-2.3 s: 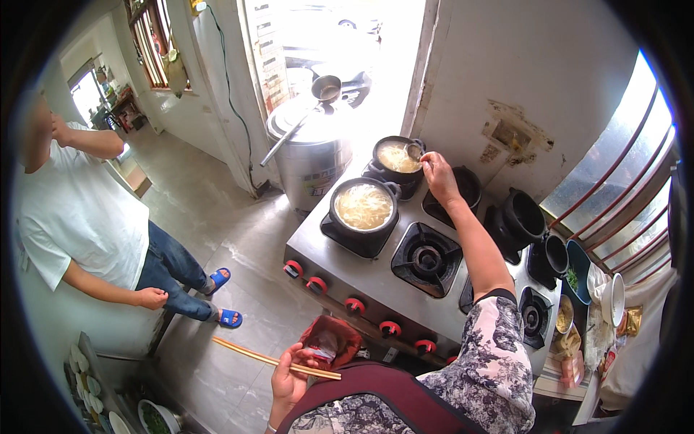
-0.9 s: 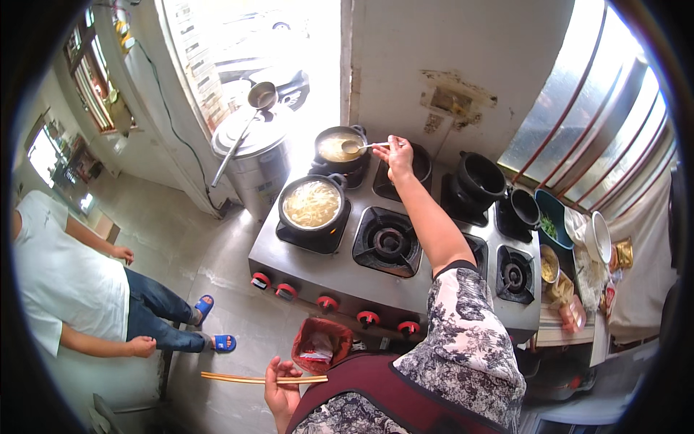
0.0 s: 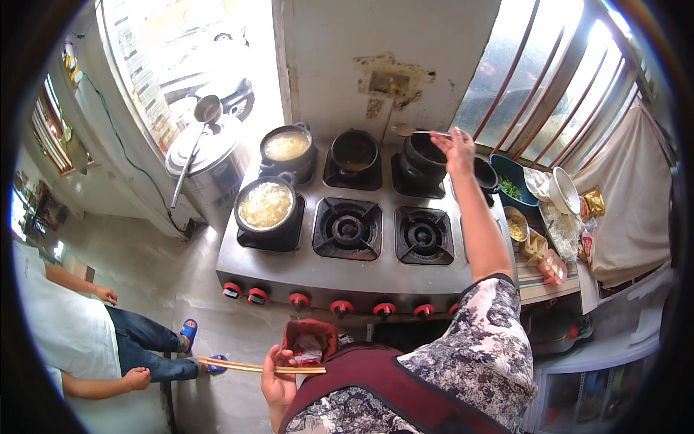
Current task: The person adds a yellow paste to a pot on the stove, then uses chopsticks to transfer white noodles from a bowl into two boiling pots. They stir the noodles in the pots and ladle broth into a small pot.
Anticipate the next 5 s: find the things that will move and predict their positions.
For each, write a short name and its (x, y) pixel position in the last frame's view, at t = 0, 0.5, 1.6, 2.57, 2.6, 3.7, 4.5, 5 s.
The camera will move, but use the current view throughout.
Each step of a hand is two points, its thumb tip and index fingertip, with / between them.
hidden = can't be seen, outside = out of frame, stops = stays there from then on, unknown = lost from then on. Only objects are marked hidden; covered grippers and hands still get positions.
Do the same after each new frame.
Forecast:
metal spoon: (418, 131) (451, 138) (410, 135) (439, 162) (439, 162) (439, 162) hidden hidden
pair of wooden chopsticks: (260, 368) (267, 363) (260, 376) (281, 365) (281, 368) (479, 395) (555, 353) (569, 325)
left hand: (264, 359)/(275, 347) (274, 356)/(285, 344) (260, 366)/(270, 354) (288, 358)/(303, 348) (289, 361)/(305, 351) (478, 404)/(483, 395) (539, 368)/(535, 371) (545, 339)/(544, 342)
right hand: (453, 127)/(452, 129) (455, 151)/(457, 149) (445, 147)/(441, 146) (444, 240)/(440, 236) (432, 258)/(427, 257) (495, 410)/(485, 414) (559, 371)/(550, 367) (571, 337)/(568, 331)

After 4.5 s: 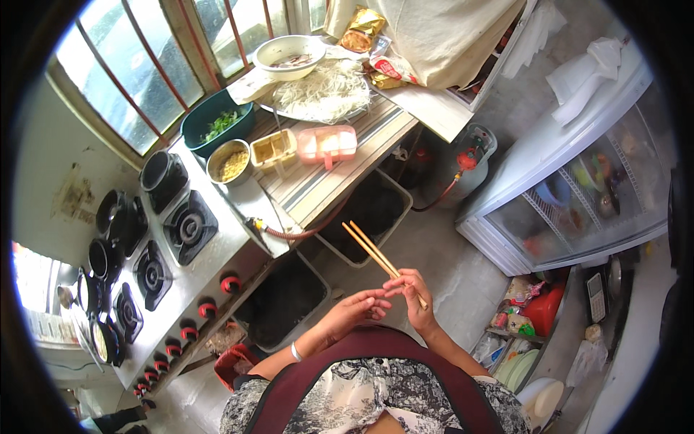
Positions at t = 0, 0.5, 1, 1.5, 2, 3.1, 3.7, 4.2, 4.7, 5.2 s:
pair of wooden chopsticks: (385, 264) (394, 198) (402, 111) (385, 97) (346, 71) (363, 79) (385, 78) (353, 76) (371, 70) (377, 87)
clump of white noodles: hidden hidden (336, 101) (336, 101) (314, 85) (327, 90) (345, 76) (332, 99) (338, 96) (338, 97)
left hand: (372, 299)/(385, 294) (355, 254)/(367, 251) (368, 196)/(374, 193) (357, 194)/(361, 189) (347, 203)/(352, 198) (353, 193)/(357, 187) (341, 101)/(336, 101) (318, 118)/(305, 117) (342, 122)/(337, 116) (340, 120)/(338, 115)
right hand: (411, 285)/(396, 283) (410, 213)/(402, 207) (420, 115)/(411, 117) (399, 88)/(392, 94) (359, 62)/(352, 67) (387, 72)/(379, 75) (416, 78)/(406, 79) (355, 73)/(352, 78) (383, 61)/(379, 68) (387, 75)/(384, 81)

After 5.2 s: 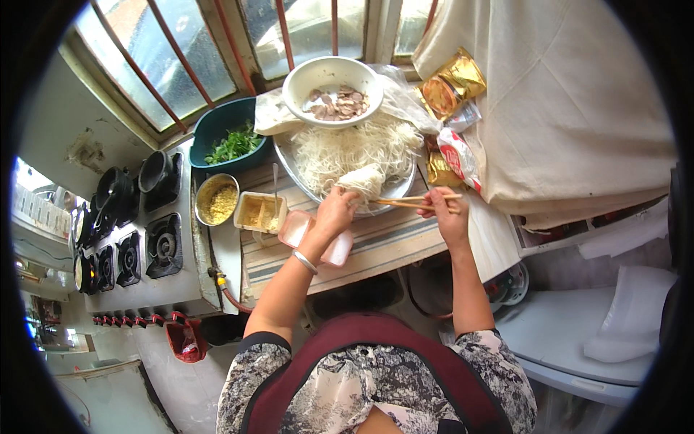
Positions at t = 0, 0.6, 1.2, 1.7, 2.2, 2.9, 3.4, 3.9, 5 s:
pair of wooden chopsticks: (412, 202) (427, 206) (440, 232) (465, 232) (365, 193) (245, 257) (233, 151) (238, 134) (259, 126)
white bowl of sliced meat: (333, 92) (333, 92) (331, 92) (325, 93) (189, 253) (135, 370) (122, 378) (116, 359) (115, 358)
left hand: (356, 207)/(357, 197) (347, 200)/(346, 188) (339, 130)/(329, 126) (307, 132)/(307, 132) (200, 309)/(197, 295) (164, 409)/(158, 397) (151, 419)/(147, 403) (144, 403)/(143, 390) (142, 401)/(141, 390)
right hand: (433, 192)/(426, 196) (450, 202)/(442, 207) (466, 231)/(457, 236) (494, 235)/(483, 236) (421, 186)/(403, 189) (272, 261)/(263, 255) (235, 140)/(237, 143) (236, 116)/(239, 125) (271, 114)/(266, 119)

